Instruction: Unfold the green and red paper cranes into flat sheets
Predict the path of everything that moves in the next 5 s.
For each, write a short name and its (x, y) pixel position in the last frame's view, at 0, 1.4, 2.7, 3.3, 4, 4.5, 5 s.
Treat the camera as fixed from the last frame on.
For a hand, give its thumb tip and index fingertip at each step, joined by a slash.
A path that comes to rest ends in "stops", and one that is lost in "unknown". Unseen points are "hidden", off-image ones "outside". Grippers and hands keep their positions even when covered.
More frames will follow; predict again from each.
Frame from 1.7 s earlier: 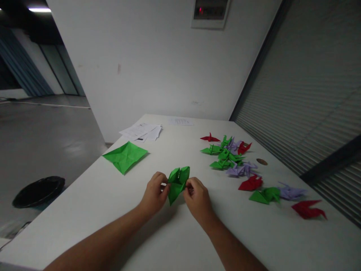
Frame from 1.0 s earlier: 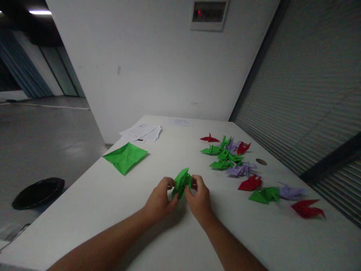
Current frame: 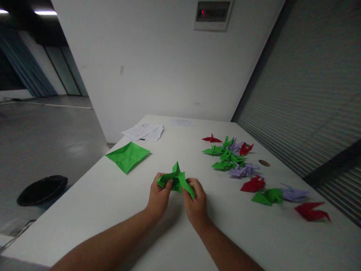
green paper crane / sheet: (177, 181) (174, 182) (176, 187) (174, 194) (179, 181) (178, 176) (179, 182)
left hand: (172, 180)/(169, 182) (171, 181)/(167, 182) (172, 176)/(171, 182) (169, 179)/(175, 185) (174, 179)/(172, 178) (164, 172)/(160, 177) (168, 176)/(166, 179)
right hand: (185, 185)/(185, 189) (177, 191)/(177, 193) (183, 191)/(180, 193) (177, 201)/(176, 201) (178, 189)/(180, 194) (185, 186)/(185, 189) (189, 186)/(188, 186)

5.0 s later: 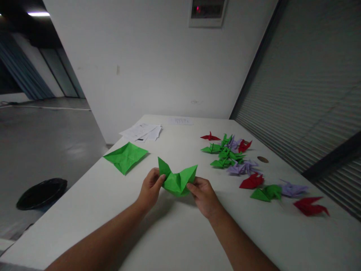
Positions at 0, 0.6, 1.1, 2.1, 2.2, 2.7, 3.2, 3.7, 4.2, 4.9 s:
green paper crane / sheet: (177, 181) (183, 182) (190, 178) (178, 185) (178, 185) (176, 188) (176, 184) (182, 185) (182, 192) (180, 198)
left hand: (165, 176)/(163, 178) (166, 177)/(160, 172) (168, 181)/(159, 180) (160, 185)/(162, 173) (158, 179)/(162, 173) (158, 181)/(158, 167) (154, 180)/(154, 163) (163, 175)/(165, 171) (162, 189)/(166, 183) (173, 191)/(176, 185)
right hand: (186, 185)/(186, 184) (198, 181)/(198, 178) (210, 178)/(205, 162) (194, 178)/(193, 175) (193, 177)/(192, 175) (192, 178)/(192, 177) (197, 178)/(197, 177) (193, 179)/(195, 180) (192, 181)/(197, 183) (193, 187)/(194, 189)

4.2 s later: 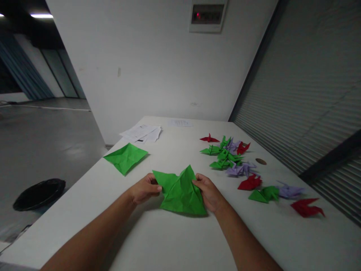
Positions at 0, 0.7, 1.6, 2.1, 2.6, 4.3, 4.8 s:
green paper crane / sheet: (181, 193) (180, 199) (176, 196) (176, 195) (178, 195) (129, 154) (121, 158)
left hand: (162, 190)/(166, 184) (173, 191)/(175, 186) (167, 210)/(166, 177) (165, 193)/(161, 172) (162, 189)/(160, 173) (112, 153)/(108, 152) (109, 164)/(108, 165)
right hand: (191, 181)/(196, 184) (192, 188)/(193, 190) (181, 194)/(185, 178) (188, 188)/(189, 177) (188, 187)/(193, 176) (247, 142)/(247, 145) (245, 140)/(244, 144)

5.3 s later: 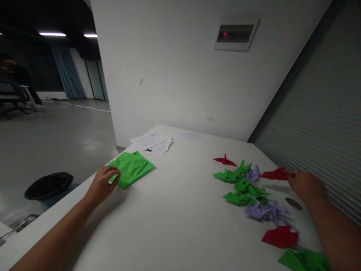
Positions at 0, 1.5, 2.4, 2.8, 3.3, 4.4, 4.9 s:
red paper crane: hidden (172, 220) (176, 225) (176, 226) (179, 233) (178, 218) (173, 223)
left hand: (119, 176)/(120, 176) (170, 212)/(170, 203) (177, 222)/(176, 215) (176, 223)/(174, 215) (176, 226)/(176, 215) (174, 217)/(167, 205) (175, 228)/(175, 211)

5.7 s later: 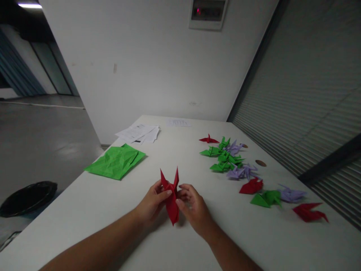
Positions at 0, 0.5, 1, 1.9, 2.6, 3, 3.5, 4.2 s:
red paper crane: (171, 196) (173, 208) (182, 204) (177, 194) (171, 202) (175, 194) (176, 198) (177, 196)
left hand: (173, 192)/(171, 187) (176, 201)/(177, 196) (174, 197)/(169, 196) (174, 191)/(168, 191) (174, 191)/(170, 192) (172, 188)/(171, 187) (175, 201)/(167, 183) (173, 193)/(170, 185)
right hand: (177, 200)/(178, 188) (178, 206)/(180, 200) (182, 192)/(182, 192) (181, 195)/(180, 192) (178, 207)/(172, 204) (187, 197)/(180, 195) (183, 200)/(179, 194) (185, 197)/(184, 197)

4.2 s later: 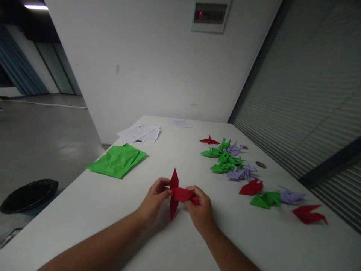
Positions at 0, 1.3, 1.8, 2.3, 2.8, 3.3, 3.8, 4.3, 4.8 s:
red paper crane: (178, 195) (179, 196) (179, 189) (177, 190) (179, 193) (178, 191) (178, 192) (177, 190) (176, 204)
left hand: (173, 192)/(171, 184) (178, 195)/(172, 198) (178, 197)/(176, 187) (179, 196)/(175, 194) (176, 202)/(175, 202) (173, 198)/(176, 199) (168, 197)/(172, 198) (170, 189)/(169, 185) (173, 196)/(174, 198)
right hand: (185, 196)/(184, 196) (181, 193)/(188, 196) (182, 198)/(183, 194) (184, 198)/(182, 197) (184, 195)/(187, 194) (181, 198)/(184, 194) (180, 199)/(183, 194) (182, 194)/(188, 188) (179, 205)/(178, 207)

